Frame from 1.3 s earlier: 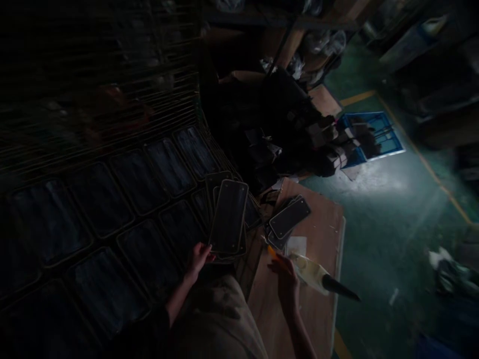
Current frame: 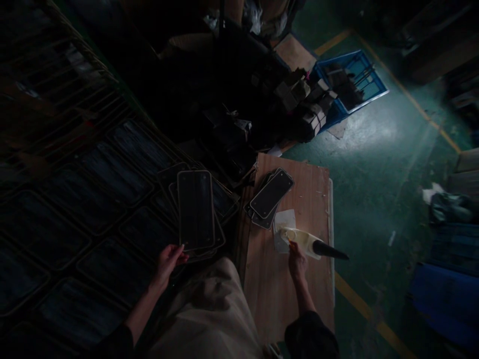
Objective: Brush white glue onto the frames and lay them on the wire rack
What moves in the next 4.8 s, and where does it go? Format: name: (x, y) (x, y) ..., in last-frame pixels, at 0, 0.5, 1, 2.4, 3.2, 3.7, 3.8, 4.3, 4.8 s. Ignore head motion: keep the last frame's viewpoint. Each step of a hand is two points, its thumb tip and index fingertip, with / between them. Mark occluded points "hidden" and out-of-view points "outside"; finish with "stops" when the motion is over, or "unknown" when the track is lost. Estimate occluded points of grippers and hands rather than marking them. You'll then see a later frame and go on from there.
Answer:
orange-handled glue brush: (292, 243) (298, 247) hidden (188, 245) (186, 239) (201, 186) (198, 185) (204, 243) (210, 249)
left hand: (186, 246)/(180, 250) (186, 246)/(180, 250) (183, 244)/(180, 249) (177, 245)/(177, 249) stops
right hand: (291, 248)/(290, 244) (300, 242)/(298, 241) unknown

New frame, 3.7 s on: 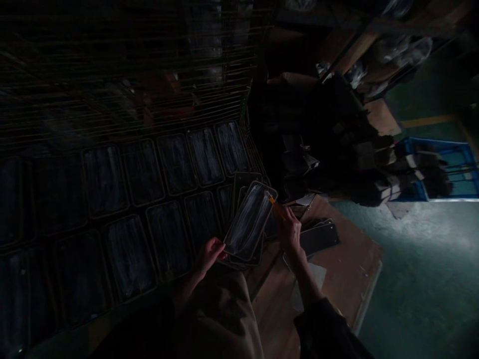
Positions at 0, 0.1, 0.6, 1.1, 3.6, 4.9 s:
orange-handled glue brush: (278, 207) (275, 204) (258, 260) (260, 269) (268, 207) (250, 242)
black rectangular frame panel: (250, 220) (250, 220) (251, 219) (250, 221) (49, 194) (49, 194)
left hand: (227, 244)/(222, 246) (227, 244)/(222, 246) (227, 244)/(224, 243) (229, 244)/(225, 242) (238, 256)/(228, 258) (232, 250)/(226, 252)
right hand: (278, 214)/(273, 206) (277, 211)/(271, 202) (264, 266)/(257, 265) (267, 276)/(258, 271) (272, 219)/(264, 208) (254, 241)/(247, 239)

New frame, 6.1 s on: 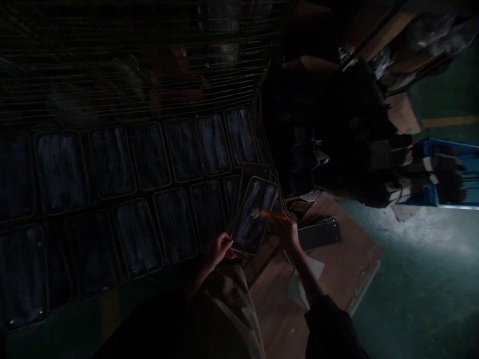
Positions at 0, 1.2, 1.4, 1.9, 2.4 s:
orange-handled glue brush: (271, 215) (275, 235) (268, 239) (283, 200) (246, 253)
right hand: (273, 218)/(269, 215) (278, 239)/(275, 234) (273, 242)/(270, 238) (283, 204)/(282, 198) (253, 261)/(246, 254)

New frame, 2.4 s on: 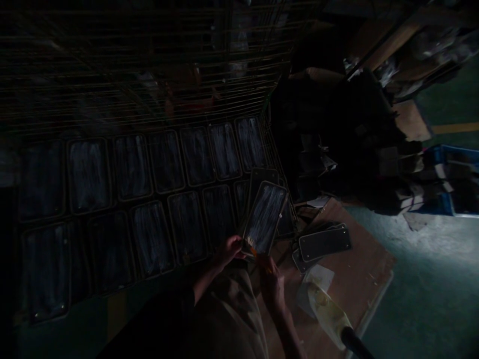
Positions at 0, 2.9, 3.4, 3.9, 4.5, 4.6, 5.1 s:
orange-handled glue brush: (257, 256) (324, 325) (333, 312) (329, 313) (336, 326) (335, 324) (331, 310)
black rectangular frame panel: (265, 218) (132, 166) stops
left hand: (246, 245)/(243, 243) (246, 236)/(239, 232) (256, 232)/(244, 228) (263, 235)/(253, 228) (262, 239)/(254, 229) (261, 238)/(253, 229) (258, 236)/(248, 235)
right hand: (264, 265)/(257, 257) (328, 330)/(325, 326) (333, 311)/(330, 306) (328, 312)/(325, 306) (342, 324)/(337, 319) unknown

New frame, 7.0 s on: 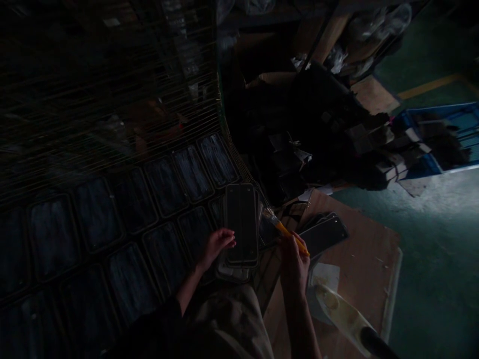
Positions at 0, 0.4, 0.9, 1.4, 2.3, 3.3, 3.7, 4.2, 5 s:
orange-handled glue brush: (286, 232) (269, 236) (263, 243) (262, 217) (256, 243) (236, 217) (244, 253) (249, 195) (259, 252)
left hand: (234, 236)/(231, 235) (215, 261)/(216, 267) unknown
right hand: (293, 238)/(293, 233) (276, 243)/(277, 236) (268, 251)/(271, 243) (262, 223)/(262, 216) (263, 253)/(253, 248) (241, 223)/(232, 219) (253, 253)/(245, 251) (252, 200)/(243, 197) (269, 262)/(257, 258)

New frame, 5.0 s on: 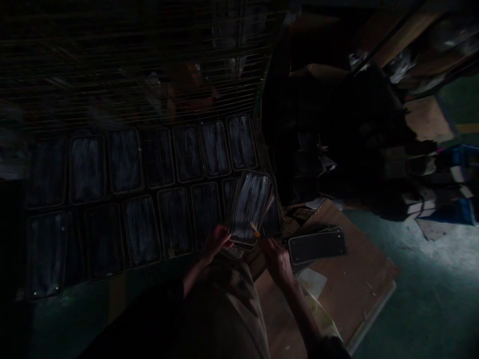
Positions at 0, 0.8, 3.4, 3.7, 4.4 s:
orange-handled glue brush: (261, 238) (273, 233) (268, 217) (270, 201) (267, 206)
black rectangular frame panel: (249, 207) (249, 211) (94, 245) stops
right hand: (267, 249)/(258, 243) (274, 245)/(276, 236) (267, 228)/(271, 219) (273, 207)/(268, 199) (272, 217)/(264, 208)

